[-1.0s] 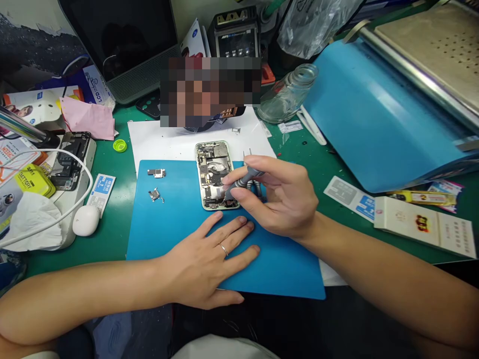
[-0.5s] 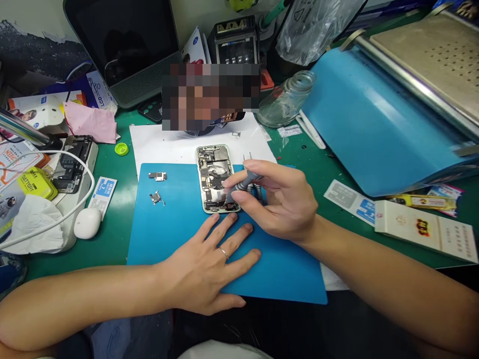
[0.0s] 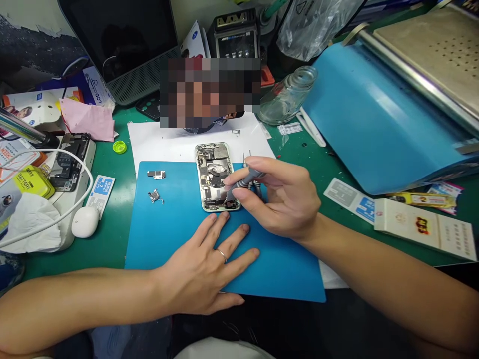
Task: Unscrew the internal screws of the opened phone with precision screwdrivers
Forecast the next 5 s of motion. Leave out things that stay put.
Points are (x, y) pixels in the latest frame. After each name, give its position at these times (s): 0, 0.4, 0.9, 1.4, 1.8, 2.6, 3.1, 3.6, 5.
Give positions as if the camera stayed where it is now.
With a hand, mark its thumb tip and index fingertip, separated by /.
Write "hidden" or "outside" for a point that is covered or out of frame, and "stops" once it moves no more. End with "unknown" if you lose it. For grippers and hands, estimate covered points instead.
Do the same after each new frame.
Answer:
gray precision screwdriver: (249, 177) (249, 180) (249, 181) (240, 199) (232, 202) (236, 195) (241, 181) (243, 175) (244, 174)
left hand: (245, 303)/(258, 250) (244, 300)/(254, 246) (244, 299)/(252, 245) (247, 304)/(258, 266) (239, 297)/(254, 257) (238, 299)/(256, 259) (240, 298)/(257, 258) (221, 220)/(212, 214) (207, 203)/(209, 202)
right hand: (234, 194)/(245, 163) (234, 194)/(248, 165) (235, 193)/(247, 168) (232, 209)/(242, 182) (226, 214)/(224, 192) (225, 206)/(231, 183) (231, 190)/(240, 166) (232, 184)/(245, 161) (234, 182)/(246, 156)

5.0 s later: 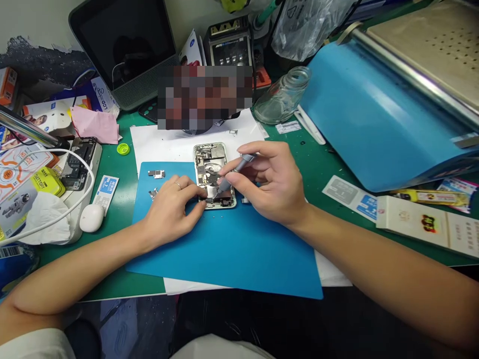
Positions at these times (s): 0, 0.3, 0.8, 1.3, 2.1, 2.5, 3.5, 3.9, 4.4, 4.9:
gray precision screwdriver: (235, 172) (235, 171) (234, 172) (230, 180) (230, 180) (228, 180) (233, 176) stops
right hand: (227, 179)/(236, 155) (228, 178)/(238, 155) (229, 179)/(238, 154) (224, 192)/(231, 168) (223, 190)/(231, 168) (217, 188)/(222, 172) (223, 186)/(231, 163) (225, 183)/(235, 160) stops

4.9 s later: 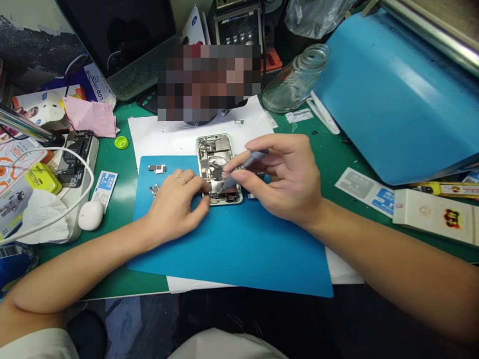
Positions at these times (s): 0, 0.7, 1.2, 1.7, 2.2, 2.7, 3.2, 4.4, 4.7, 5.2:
gray precision screwdriver: (243, 168) (243, 168) (243, 168) (243, 168) (253, 159) (262, 150) (259, 150) (254, 159) (272, 143) (293, 127)
left hand: (207, 196)/(207, 197) (207, 196)/(207, 196) (204, 196)/(205, 193) (206, 195)/(207, 197) (207, 193)/(209, 195) (202, 194)/(207, 190) (175, 183)/(172, 165) (219, 240)/(218, 239) (221, 234)/(232, 219) (224, 245)/(234, 230)
right hand: (231, 178)/(243, 151) (230, 178)/(244, 149) (229, 179)/(241, 152) (231, 178)/(243, 151) (237, 169)/(247, 146) (244, 161)/(261, 128) (243, 160)/(260, 127) (239, 168)/(258, 130) (251, 155)/(274, 111) (264, 142)/(289, 97)

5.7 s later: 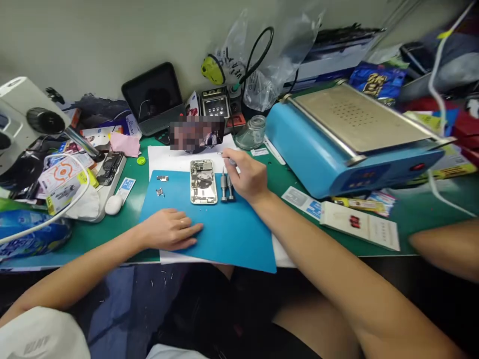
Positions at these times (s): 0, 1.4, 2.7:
gray precision screwdriver: (233, 163) (236, 146) (234, 159)
left hand: (191, 245)/(199, 228) (141, 262)/(149, 232) (140, 265)/(150, 235)
right hand: (227, 160)/(221, 151) (234, 152)/(232, 136) (225, 163)/(229, 145)

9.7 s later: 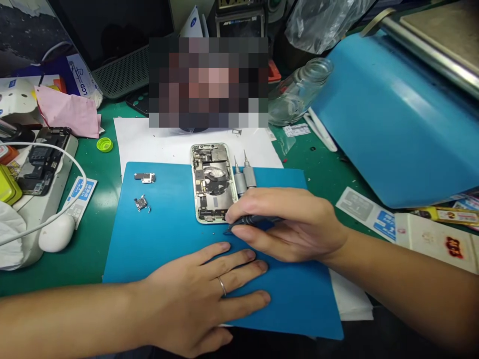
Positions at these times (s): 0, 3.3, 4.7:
gray precision screwdriver: (256, 220) (307, 218) (300, 209)
left hand: (239, 337)/(269, 296) (220, 227)/(220, 233) (218, 229)/(225, 223)
right hand: (230, 228)/(222, 230) (268, 227)/(286, 197) (251, 215)/(347, 153)

